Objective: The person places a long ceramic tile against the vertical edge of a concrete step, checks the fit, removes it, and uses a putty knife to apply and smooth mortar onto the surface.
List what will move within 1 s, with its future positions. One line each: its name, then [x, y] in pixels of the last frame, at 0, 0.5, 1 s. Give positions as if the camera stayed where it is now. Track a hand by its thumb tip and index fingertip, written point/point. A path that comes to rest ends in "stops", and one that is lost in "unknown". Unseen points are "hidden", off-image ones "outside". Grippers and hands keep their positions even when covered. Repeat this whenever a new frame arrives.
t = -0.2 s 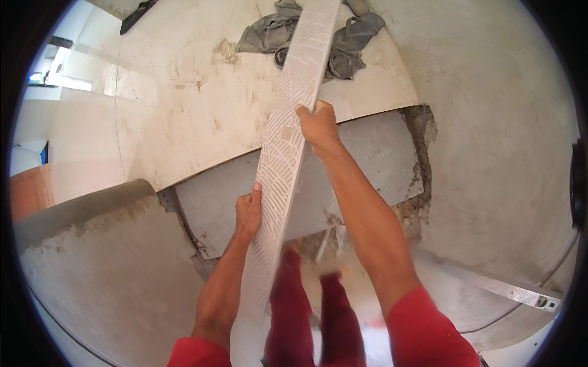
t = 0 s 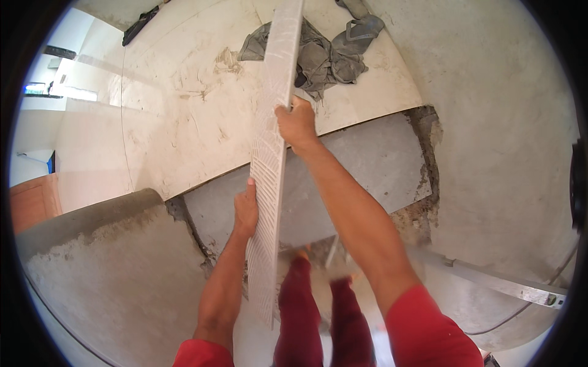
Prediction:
long ceramic tile: [268, 154] [264, 145] [292, 144]
left hand: [251, 178]/[259, 202] [259, 137]/[270, 146] [291, 120]/[301, 129]
right hand: [280, 107]/[279, 104] [255, 135]/[272, 99] [302, 215]/[313, 205]

